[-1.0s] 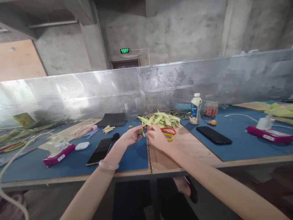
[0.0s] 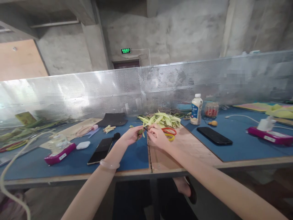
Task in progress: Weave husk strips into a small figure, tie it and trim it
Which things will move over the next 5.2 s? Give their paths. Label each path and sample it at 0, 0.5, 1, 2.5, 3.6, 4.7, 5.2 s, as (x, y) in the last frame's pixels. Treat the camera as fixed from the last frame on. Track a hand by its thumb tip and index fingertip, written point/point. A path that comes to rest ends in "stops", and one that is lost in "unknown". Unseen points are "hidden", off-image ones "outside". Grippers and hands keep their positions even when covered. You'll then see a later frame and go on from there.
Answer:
right hand: (149, 132)/(150, 136) (147, 134)/(148, 137) (148, 133)/(148, 136) (149, 129)/(146, 131) (148, 133)/(146, 135) (153, 128)/(150, 123) (147, 134)/(146, 134)

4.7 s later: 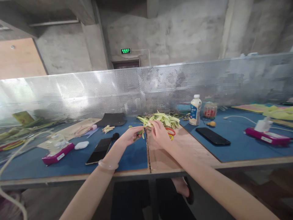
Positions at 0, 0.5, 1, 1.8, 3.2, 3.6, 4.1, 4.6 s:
small woven green husk figure: (142, 133) (142, 133) (143, 137) (144, 138) (146, 136) (145, 136) (148, 139) (147, 139)
left hand: (143, 127)/(145, 128) (143, 128)/(145, 129) (145, 132)/(146, 133) (147, 133)/(147, 133) (147, 135)/(146, 135) (147, 136)/(147, 134) (147, 136)/(146, 134) (147, 138)/(147, 136)
right hand: (152, 128)/(149, 123) (146, 134)/(145, 135) (148, 132)/(147, 133) (147, 132)/(148, 133) (145, 135)/(148, 132) (144, 137)/(145, 134) (146, 136)/(146, 136) (146, 137)/(147, 138)

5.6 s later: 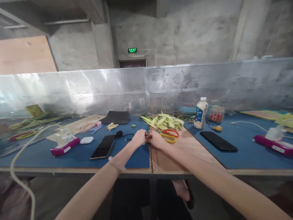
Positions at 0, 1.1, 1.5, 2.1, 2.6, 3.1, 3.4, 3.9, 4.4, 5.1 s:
right hand: (145, 139)/(147, 140) (146, 133)/(146, 134) (146, 133)/(146, 135) (147, 133)/(147, 135) (147, 133)/(146, 134) (147, 133)/(147, 134) (147, 133)/(147, 134) (147, 133)/(147, 134) (147, 134)/(147, 135) (147, 133)/(147, 131)

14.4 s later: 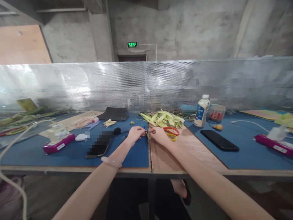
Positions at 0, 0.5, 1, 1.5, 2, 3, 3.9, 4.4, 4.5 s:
small woven green husk figure: (148, 134) (146, 132) (144, 130) (144, 129) (143, 134) (143, 135) (149, 128) stops
left hand: (146, 129)/(146, 130) (144, 129)/(144, 130) (139, 127)/(138, 127) (138, 125)/(138, 125) (143, 126)/(144, 126) (144, 127)/(144, 127) (146, 126)/(146, 124) (149, 128)/(149, 126) (149, 128)/(149, 126)
right hand: (149, 133)/(151, 134) (152, 133)/(155, 133) (154, 133)/(157, 132) (154, 133)/(157, 132) (145, 136)/(146, 134) (149, 136)/(149, 136) (150, 126)/(151, 131) (152, 123)/(151, 128) (152, 123)/(151, 128)

